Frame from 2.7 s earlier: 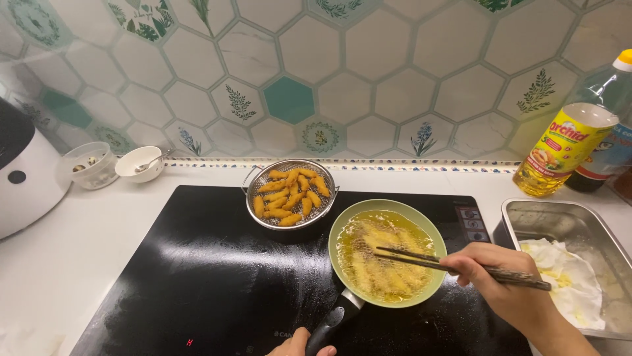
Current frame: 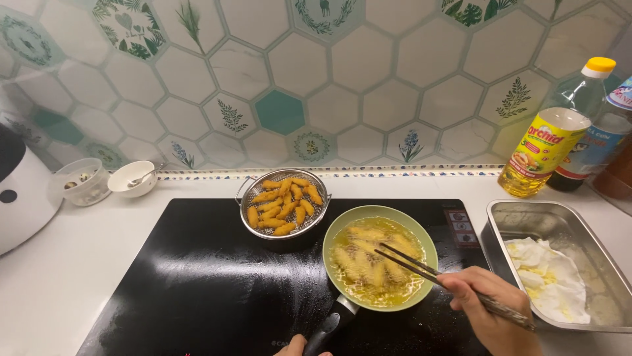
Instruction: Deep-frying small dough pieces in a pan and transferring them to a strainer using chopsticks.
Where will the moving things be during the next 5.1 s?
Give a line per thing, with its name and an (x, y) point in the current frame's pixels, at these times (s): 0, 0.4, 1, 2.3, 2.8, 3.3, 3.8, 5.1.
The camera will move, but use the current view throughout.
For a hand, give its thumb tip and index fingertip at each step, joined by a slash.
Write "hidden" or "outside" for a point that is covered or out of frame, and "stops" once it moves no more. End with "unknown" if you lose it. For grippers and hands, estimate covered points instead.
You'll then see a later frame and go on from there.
pair of dark wooden chopsticks: (452, 285) (486, 291) (495, 299) (468, 289) (502, 284) (470, 313) (497, 294) (479, 300)
right hand: (454, 282)/(446, 278) (491, 281)/(480, 277) (498, 289)/(489, 286) (458, 297)/(454, 282) (510, 277)/(495, 270) (453, 321)/(449, 306) (528, 273)/(492, 288) (493, 284)/(470, 290)

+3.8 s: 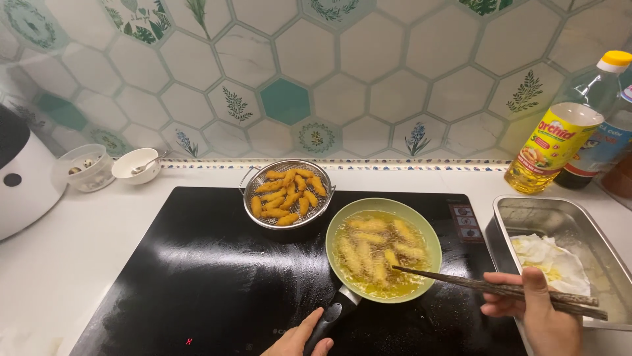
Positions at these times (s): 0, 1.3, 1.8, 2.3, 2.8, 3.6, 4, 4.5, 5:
pair of dark wooden chopsticks: (499, 289) (481, 294) (462, 304) (440, 311) (469, 299) (445, 283) (432, 288) (444, 249) (411, 274)
right hand: (531, 268)/(494, 282) (496, 278)/(472, 284) (449, 304)/(447, 291) (420, 320)/(421, 300) (469, 294)/(458, 287) (466, 269)/(438, 272) (417, 291)/(415, 275) (457, 234)/(438, 243) (396, 282)/(396, 268)

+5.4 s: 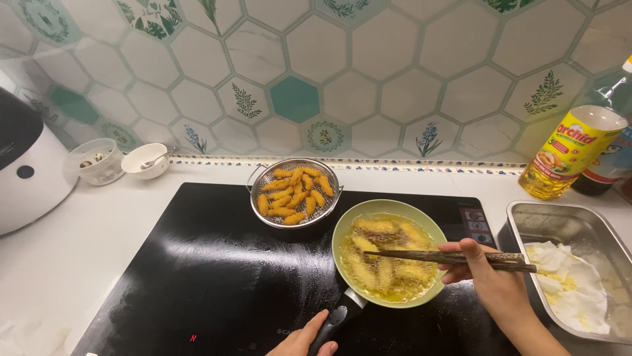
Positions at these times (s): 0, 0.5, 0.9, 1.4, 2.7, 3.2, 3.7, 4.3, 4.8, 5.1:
pair of dark wooden chopsticks: (449, 258) (432, 279) (456, 255) (435, 251) (471, 239) (465, 243) (487, 272) (499, 250) (474, 262) (489, 265)
right hand: (468, 243)/(444, 250) (415, 293)/(413, 279) (462, 242)/(448, 248) (420, 269)/(418, 255) (479, 224)/(465, 234) (470, 231)/(456, 236) (473, 275)/(471, 269) (498, 236)/(487, 241) (462, 259)/(462, 253) (485, 263)/(475, 256)

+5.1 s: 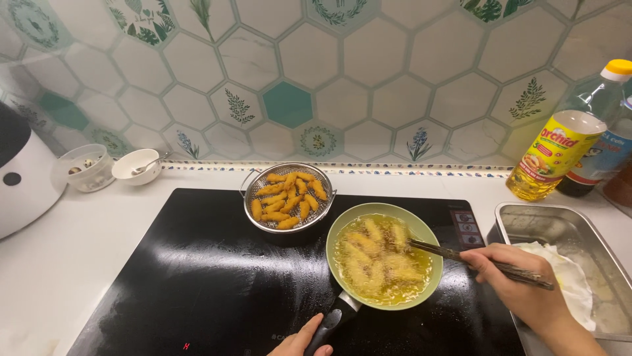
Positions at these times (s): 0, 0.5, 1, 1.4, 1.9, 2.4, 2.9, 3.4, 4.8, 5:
pair of dark wooden chopsticks: (480, 263) (470, 275) (471, 278) (500, 266) (485, 279) (472, 290) (467, 314) (456, 311) (441, 311) (471, 284)
right hand: (477, 262)/(467, 255) (452, 275)/(452, 264) (458, 283)/(455, 275) (498, 256)/(488, 256) (492, 271)/(474, 270) (462, 291)/(456, 281) (445, 320)/(444, 309) (433, 317)/(435, 301) (422, 326)/(423, 307) (487, 262)/(466, 278)

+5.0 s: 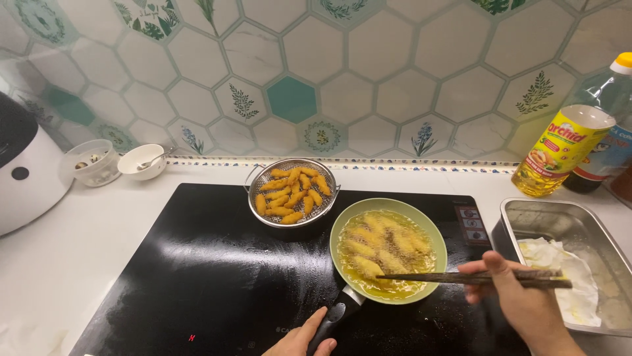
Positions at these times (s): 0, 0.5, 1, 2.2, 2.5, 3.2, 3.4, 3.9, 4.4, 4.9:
pair of dark wooden chopsticks: (474, 279) (466, 288) (448, 271) (435, 270) (465, 253) (491, 272) (500, 279) (505, 282) (437, 268) (470, 253)
left hand: (332, 342)/(319, 307) (331, 342)/(319, 309) (330, 342)/(318, 310) (330, 342)/(319, 310) (331, 344)/(320, 310) outside outside outside (334, 346)/(314, 327) (330, 344)/(313, 333)
right hand: (491, 256)/(469, 273) (459, 272)/(452, 280) (442, 267)/(435, 262) (421, 280)/(418, 264) (490, 234)/(460, 247) (497, 253)/(478, 258) (509, 261)/(488, 267) (513, 266)/(492, 269) (421, 276)/(419, 260) (479, 240)/(463, 244)

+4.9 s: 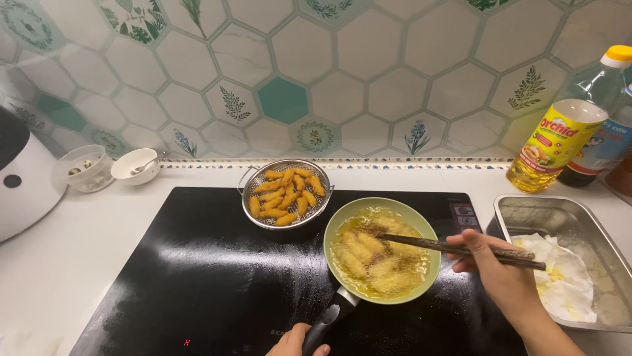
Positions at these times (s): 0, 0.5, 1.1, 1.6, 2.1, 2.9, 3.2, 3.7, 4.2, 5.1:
pair of dark wooden chopsticks: (462, 249) (439, 255) (453, 235) (460, 272) (489, 249) (482, 253) (494, 249) (456, 283) (453, 277) (465, 286)
right hand: (471, 236)/(456, 240) (422, 266)/(419, 249) (456, 226)/(445, 228) (444, 281)/(442, 265) (496, 234)/(483, 237) (487, 247)/(474, 244) (506, 227)/(484, 242) (437, 298)/(433, 283) (437, 292)/(430, 274) (449, 297)/(446, 284)

